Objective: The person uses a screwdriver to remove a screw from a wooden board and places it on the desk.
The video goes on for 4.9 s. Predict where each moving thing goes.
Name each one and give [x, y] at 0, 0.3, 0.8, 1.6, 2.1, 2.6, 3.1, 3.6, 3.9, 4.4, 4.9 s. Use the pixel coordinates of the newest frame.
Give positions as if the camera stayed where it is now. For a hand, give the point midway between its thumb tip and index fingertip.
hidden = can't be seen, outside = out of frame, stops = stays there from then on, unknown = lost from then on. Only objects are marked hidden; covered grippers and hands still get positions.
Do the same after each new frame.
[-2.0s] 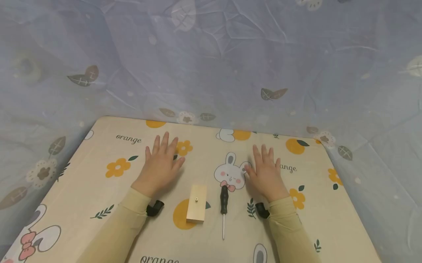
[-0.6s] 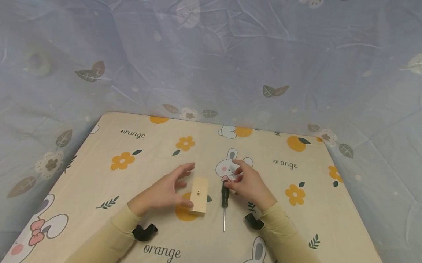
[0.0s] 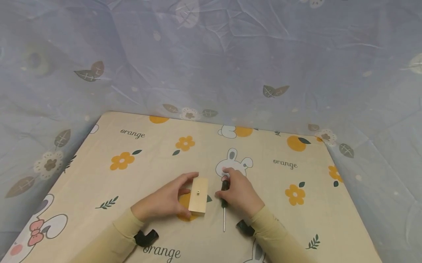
wooden block: [198, 196] [198, 195] [200, 191] [211, 182] stops
black-handled screwdriver: [224, 202] [225, 202] [229, 190] [233, 153] [221, 157] [218, 160] [215, 161] stops
left hand: [195, 193] [195, 194] [197, 190] [207, 179] stops
right hand: [218, 181] [219, 184] [226, 173] [234, 141] [223, 147] [218, 153] [214, 156] [209, 157] [208, 155] stops

